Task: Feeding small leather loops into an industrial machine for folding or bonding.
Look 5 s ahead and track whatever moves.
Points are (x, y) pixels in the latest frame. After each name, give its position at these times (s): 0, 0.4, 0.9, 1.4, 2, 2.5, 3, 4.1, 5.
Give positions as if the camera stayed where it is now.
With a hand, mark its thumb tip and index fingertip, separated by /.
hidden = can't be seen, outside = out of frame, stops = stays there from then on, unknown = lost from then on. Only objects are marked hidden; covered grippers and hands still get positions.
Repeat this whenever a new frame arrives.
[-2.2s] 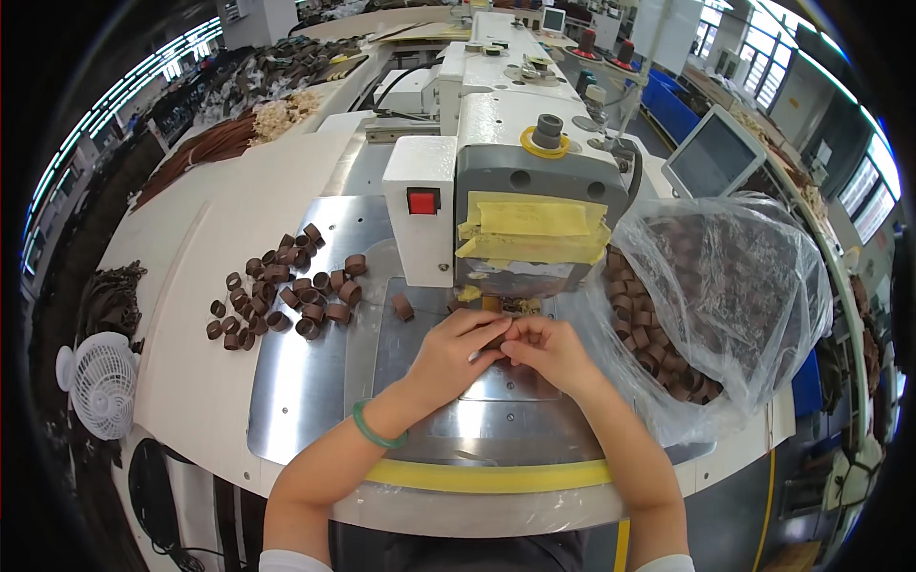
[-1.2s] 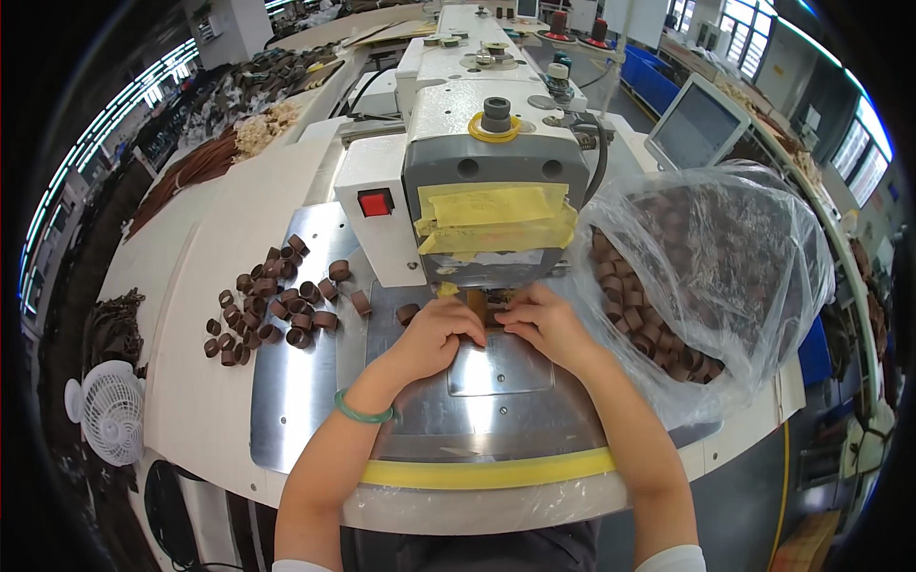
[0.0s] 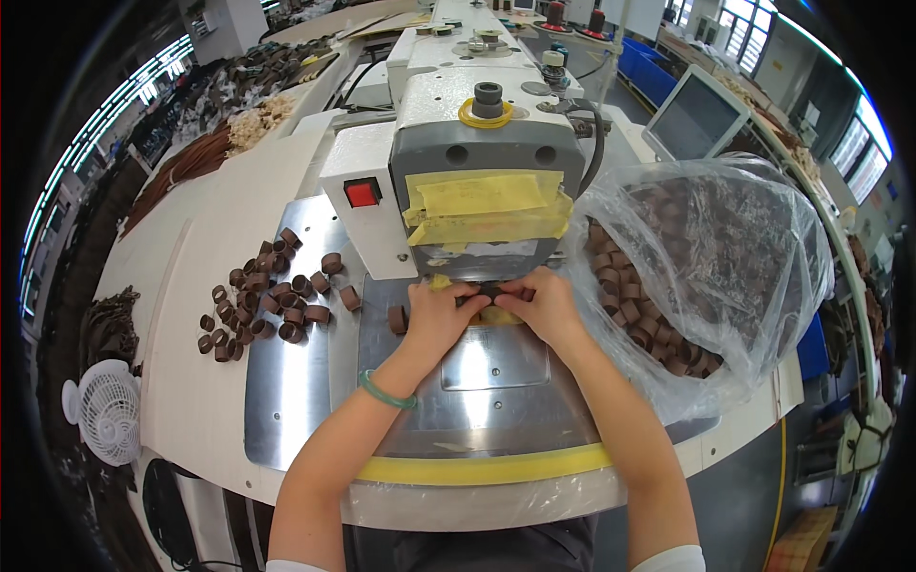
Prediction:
brown leather loop: (488, 292) (491, 291) (485, 290) (491, 292) (507, 329) (493, 317) (489, 293) stops
left hand: (483, 300)/(471, 289) (484, 298)/(471, 289) (482, 300)/(471, 294) (482, 298)/(470, 290) (484, 334)/(486, 325) (484, 317)/(488, 307) (484, 305)/(472, 292) stops
right hand: (503, 302)/(509, 287) (503, 302)/(509, 288) (500, 301)/(506, 288) (503, 303)/(508, 289) (500, 333)/(507, 318) (507, 343)/(512, 332) (507, 305)/(510, 297) (508, 303)/(511, 291) (504, 302)/(508, 289)

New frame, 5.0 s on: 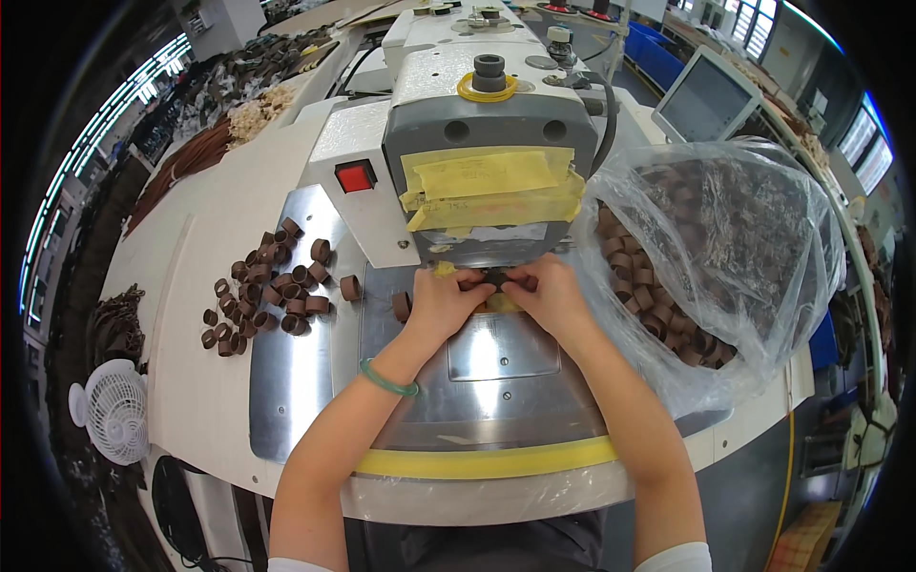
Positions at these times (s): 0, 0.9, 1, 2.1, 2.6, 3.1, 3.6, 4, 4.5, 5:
brown leather loop: (495, 277) (474, 323) (473, 322) (433, 289) (425, 293) (415, 298) (404, 304) stops
brown leather loop: hidden hidden hidden (592, 242) (493, 314) (494, 308) (492, 327) (489, 326) (493, 307) (493, 278)
left hand: (489, 290)/(476, 283) (466, 324)/(476, 308) (466, 324)/(477, 305) (422, 313)/(425, 298) (491, 333)/(495, 292) (483, 327)/(483, 292) (494, 338)/(492, 310) (485, 338)/(484, 319) (457, 318)/(478, 320) (492, 292)/(481, 281)
right hand: (510, 289)/(514, 275) (485, 345)/(500, 332) (485, 344)/(500, 332) (605, 257)/(608, 247) (507, 326)/(502, 316) (514, 308)/(494, 308) (509, 323)/(493, 323) (500, 334)/(497, 322) (514, 311)/(504, 295) (506, 295)/(505, 286)

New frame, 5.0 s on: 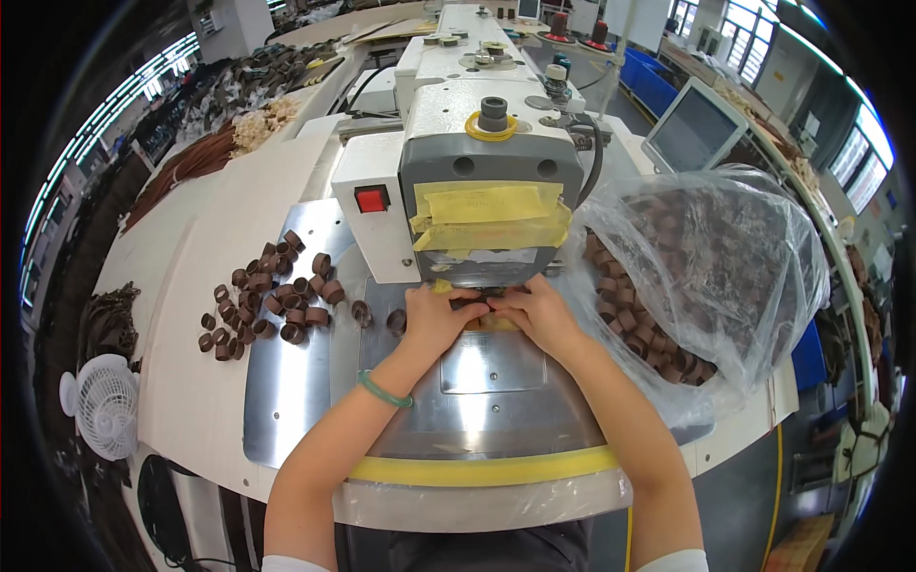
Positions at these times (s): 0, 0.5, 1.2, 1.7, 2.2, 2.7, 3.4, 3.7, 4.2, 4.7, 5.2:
brown leather loop: (487, 297) (493, 294) (493, 294) (496, 294) (493, 294) (492, 293) (490, 309) (491, 330) (483, 303) (490, 295) (489, 297)
left hand: (485, 310)/(475, 300) (483, 306)/(472, 297) (483, 308)/(470, 297) (484, 308)/(469, 298) (482, 307)/(469, 299) (478, 308)/(467, 301) (481, 317)/(473, 306) (473, 338)/(483, 329) (478, 317)/(469, 302) (483, 308)/(470, 294) (482, 308)/(472, 298)
right hand: (499, 314)/(497, 305) (504, 308)/(509, 299) (506, 307)/(510, 301) (506, 306)/(509, 298) (502, 305)/(507, 296) (501, 307)/(506, 297) (505, 317)/(506, 305) (488, 345)/(498, 331) (502, 321)/(504, 314) (504, 307)/(509, 295) (504, 308)/(510, 298)

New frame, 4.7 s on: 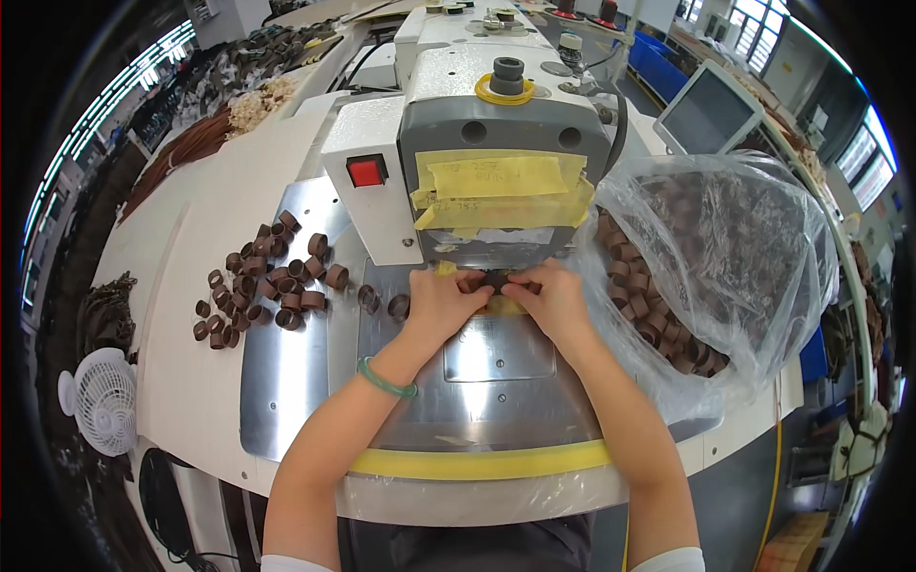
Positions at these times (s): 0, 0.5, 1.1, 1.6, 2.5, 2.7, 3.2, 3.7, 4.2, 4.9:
brown leather loop: (497, 280) (496, 282) (495, 279) (491, 280) (495, 286) (487, 323) (480, 322) (409, 285) stops
brown leather loop: hidden hidden hidden hidden hidden hidden hidden hidden (546, 285) (499, 316)
left hand: (487, 291)/(474, 277) (487, 292)/(475, 281) (486, 291)/(477, 281) (486, 290)/(473, 282) (482, 300)/(475, 286) (467, 325)/(476, 310) (467, 319)/(484, 306) (388, 278)/(389, 263) (475, 329)/(480, 311) (495, 331)/(491, 311)
right hand: (509, 290)/(515, 278) (510, 292)/(515, 281) (507, 290)/(513, 278) (504, 291)/(510, 279) (509, 300)/(515, 285) (497, 337)/(506, 320) (484, 341)/(500, 333) (598, 271)/(607, 268) (562, 303)/(568, 291) (513, 325)/(512, 304)

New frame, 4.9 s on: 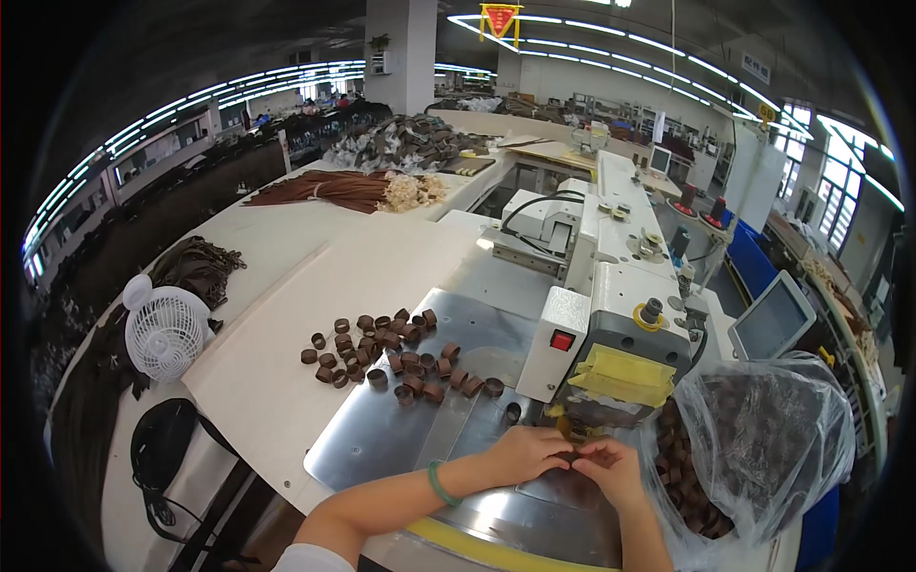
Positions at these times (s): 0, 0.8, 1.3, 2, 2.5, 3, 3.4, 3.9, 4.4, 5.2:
brown leather loop: (570, 456) (571, 474) (568, 444) (570, 432) (571, 431) (570, 431) (569, 430) (572, 431) (565, 460) (570, 433)
left hand: (563, 466)/(566, 450) (559, 478)/(564, 468) (537, 449)/(549, 451) (564, 437)/(555, 426) (565, 438)/(555, 426) (563, 437)/(553, 427) (563, 436)/(554, 427) (564, 438)/(554, 427) (551, 452)/(560, 448) (560, 437)/(554, 424)
right hand: (577, 466)/(582, 450) (575, 477)/(577, 470) (581, 459)/(581, 447) (577, 443)/(584, 435) (578, 442)/(587, 435) (577, 442)/(588, 436) (576, 441)/(586, 435) (580, 441)/(589, 435) (559, 470)/(569, 454) (581, 444)/(584, 437)

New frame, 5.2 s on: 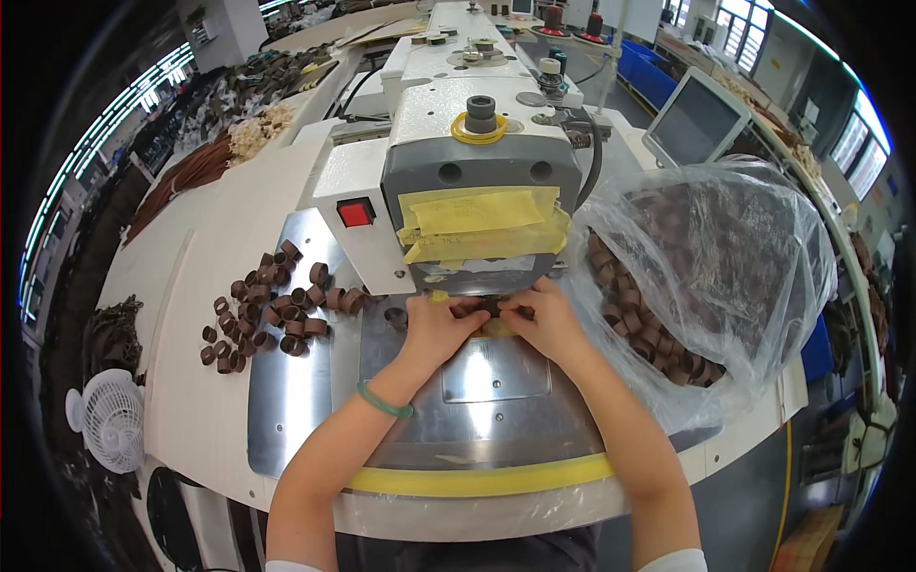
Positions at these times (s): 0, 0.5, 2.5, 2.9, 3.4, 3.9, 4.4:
brown leather loop: (490, 307) (490, 304) (489, 339) (477, 347) (469, 339) (428, 326) (382, 312)
left hand: (481, 316)/(470, 302) (484, 315)/(470, 303) (476, 342)/(478, 323) (461, 351)/(478, 335) (444, 364)/(442, 340) (387, 303)/(392, 292) (488, 365)/(486, 326)
right hand: (507, 316)/(508, 307) (507, 314)/(512, 304) (495, 360)/(510, 344) (479, 372)/(494, 359) (479, 359)/(487, 348) (605, 276)/(604, 273) (486, 353)/(489, 342)

